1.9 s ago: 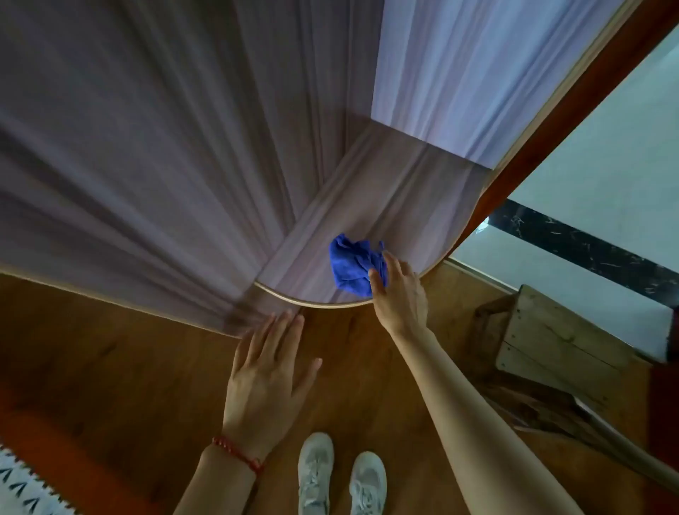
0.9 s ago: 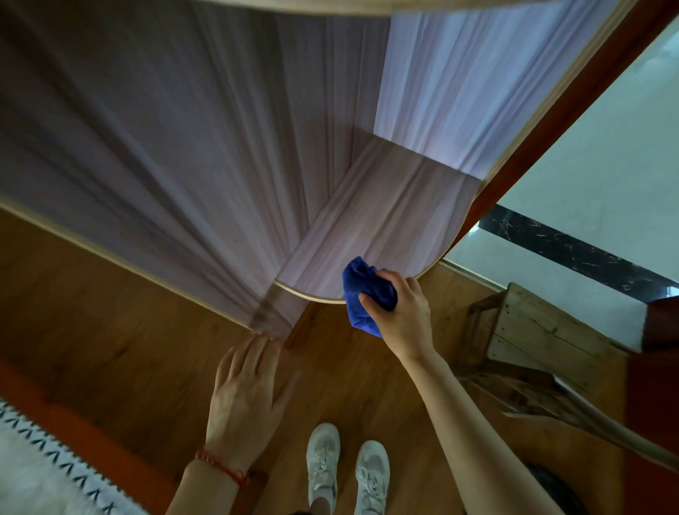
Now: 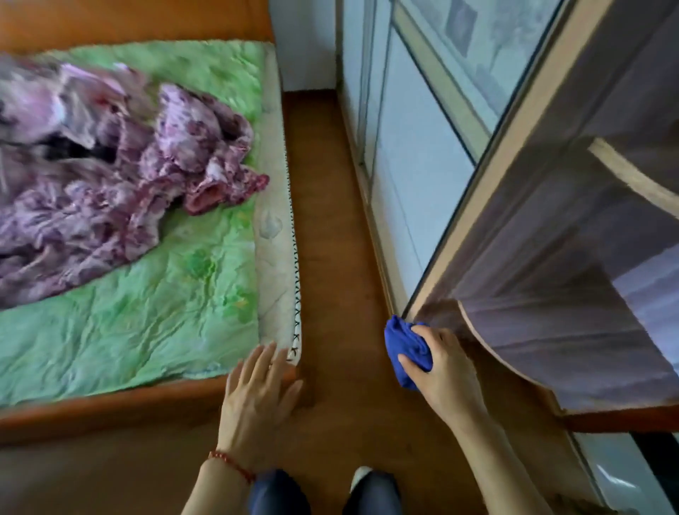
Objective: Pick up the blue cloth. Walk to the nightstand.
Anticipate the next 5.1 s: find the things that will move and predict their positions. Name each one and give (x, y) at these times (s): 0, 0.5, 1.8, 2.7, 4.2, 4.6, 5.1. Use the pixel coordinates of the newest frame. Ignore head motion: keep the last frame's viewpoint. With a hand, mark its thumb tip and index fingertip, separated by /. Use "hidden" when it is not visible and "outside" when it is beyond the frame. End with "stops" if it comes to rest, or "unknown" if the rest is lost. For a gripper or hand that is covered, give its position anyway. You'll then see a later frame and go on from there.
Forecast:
blue cloth: (406, 348) (65, 424) outside outside outside outside outside
left hand: (299, 368)/(283, 361) outside outside unknown
right hand: (398, 359)/(409, 333) (46, 444)/(46, 403) outside outside outside outside outside

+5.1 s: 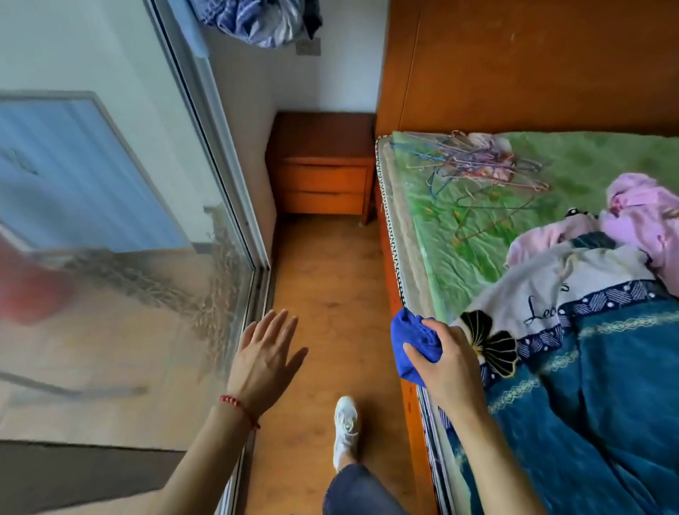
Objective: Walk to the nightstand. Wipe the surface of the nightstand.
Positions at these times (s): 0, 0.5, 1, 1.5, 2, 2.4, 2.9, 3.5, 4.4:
blue cloth: (414, 343) (401, 181) (396, 117) (389, 90) (370, 93) (368, 111) (365, 141) (365, 149) (359, 152)
left hand: (308, 341)/(291, 328) (335, 173)/(322, 182) (343, 108)/(331, 122) (346, 88)/(336, 94) (334, 90)/(326, 96) (342, 113)/(335, 117) (342, 143)/(335, 146) stops
right hand: (407, 345)/(420, 319) (396, 179)/(405, 167) (392, 117)/(400, 109) (386, 90)/(391, 83) (367, 91)/(371, 91) (367, 107)/(367, 111) (363, 139)/(364, 140) (361, 147)/(367, 148) (354, 149)/(362, 153)

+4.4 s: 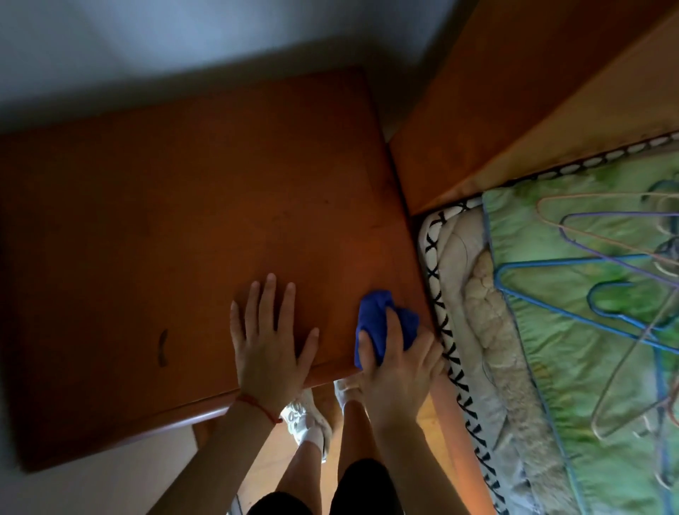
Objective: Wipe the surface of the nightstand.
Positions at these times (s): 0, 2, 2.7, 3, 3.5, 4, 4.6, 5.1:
blue cloth: (383, 327) (350, 113) (334, 86) (318, 89) (326, 164) (336, 225) (338, 216) (352, 276)
left hand: (316, 317)/(286, 284) (280, 235)/(265, 202) (277, 234)/(264, 202) (277, 236)/(265, 202) (278, 242)/(265, 204) (275, 250)/(257, 219) (281, 296)/(264, 261) (275, 314)/(255, 281)
right hand: (364, 328)/(389, 312) (347, 109)/(367, 107) (320, 75)/(342, 73) (303, 88)/(322, 77) (310, 164)/(329, 148) (320, 230)/(337, 209) (322, 218)/(338, 198) (335, 278)/(350, 257)

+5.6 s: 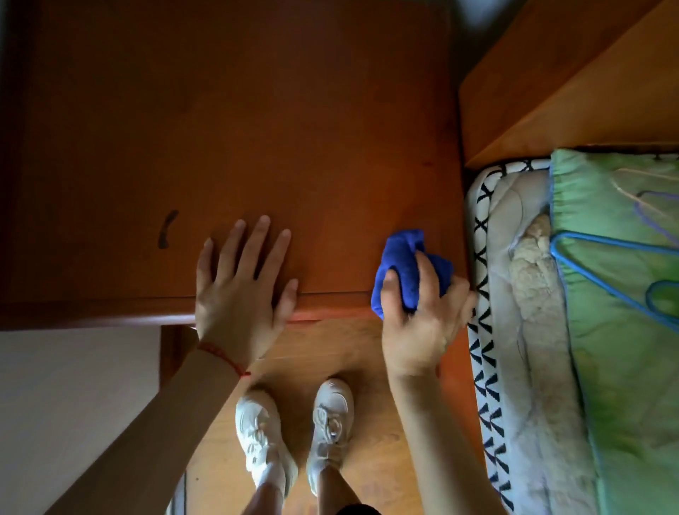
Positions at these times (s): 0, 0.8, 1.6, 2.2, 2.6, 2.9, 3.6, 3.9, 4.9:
blue cloth: (407, 271) (379, 300) (352, 234) (346, 172) (344, 148) (349, 73) (352, 59) (356, 32) (300, 58)
left hand: (293, 271)/(280, 231) (289, 275)/(280, 233) (284, 233)/(272, 190) (284, 201)/(274, 168) (286, 194)/(276, 165) (286, 190)/(278, 162) (276, 104)/(264, 75) (275, 104)/(265, 77) (263, 102)/(257, 71)
right hand: (393, 265)/(411, 254) (353, 298)/(382, 277) (333, 229)/(353, 210) (327, 165)/(346, 151) (324, 149)/(342, 133) (332, 66)/(352, 62) (334, 46)/(355, 43) (339, 23)/(361, 22) (281, 54)/(305, 44)

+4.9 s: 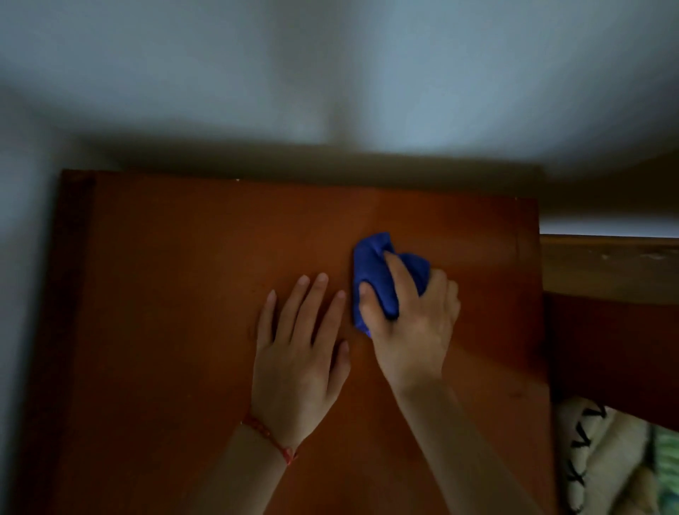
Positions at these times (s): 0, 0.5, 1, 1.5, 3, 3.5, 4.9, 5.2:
blue cloth: (384, 280) (386, 302) (384, 388) (376, 435) (333, 505) (332, 398) (336, 211) (344, 217)
left hand: (342, 331)/(334, 289) (316, 413)/(305, 363) (314, 411)/(301, 361) outside/(261, 461) outside/(230, 503) (245, 481)/(233, 424) (252, 388)/(241, 343) (243, 375)/(230, 329)
right hand: (366, 282)/(387, 255) (370, 300)/(390, 272) (364, 391)/(384, 360) (360, 443)/(378, 406) outside/(341, 461) (314, 406)/(342, 372) (320, 208)/(345, 189) (327, 214)/(349, 195)

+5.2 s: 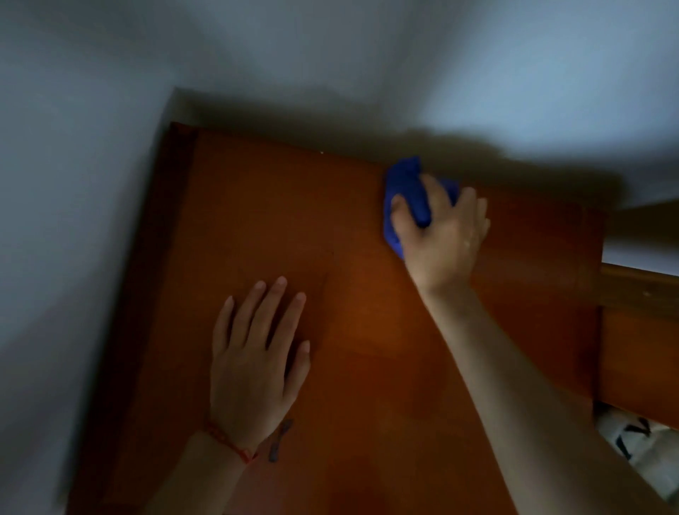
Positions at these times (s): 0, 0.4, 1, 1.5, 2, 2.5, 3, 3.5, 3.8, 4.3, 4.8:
blue cloth: (415, 203) (412, 192) (375, 193) (342, 280) (327, 388) (321, 478) (297, 501) (302, 489) (271, 442) (286, 330) (292, 252)
left hand: (306, 331)/(299, 289) (282, 296)/(274, 255) (275, 309)/(270, 268) (252, 397)/(239, 350) (248, 404)/(238, 357) (234, 468)/(225, 417) (208, 476)/(198, 425) (183, 472)/(174, 427) (184, 473)/(172, 427) (229, 405)/(216, 360) (233, 394)/(220, 352)
right hand: (402, 197)/(422, 183) (398, 186)/(420, 172) (355, 194)/(383, 176) (323, 280)/(352, 254) (308, 390)/(336, 358) (299, 483)/(326, 447) (270, 513)/(302, 473) (270, 497)/(306, 461) (246, 448)/(278, 408) (263, 332)/(293, 296) (270, 257)/(297, 224)

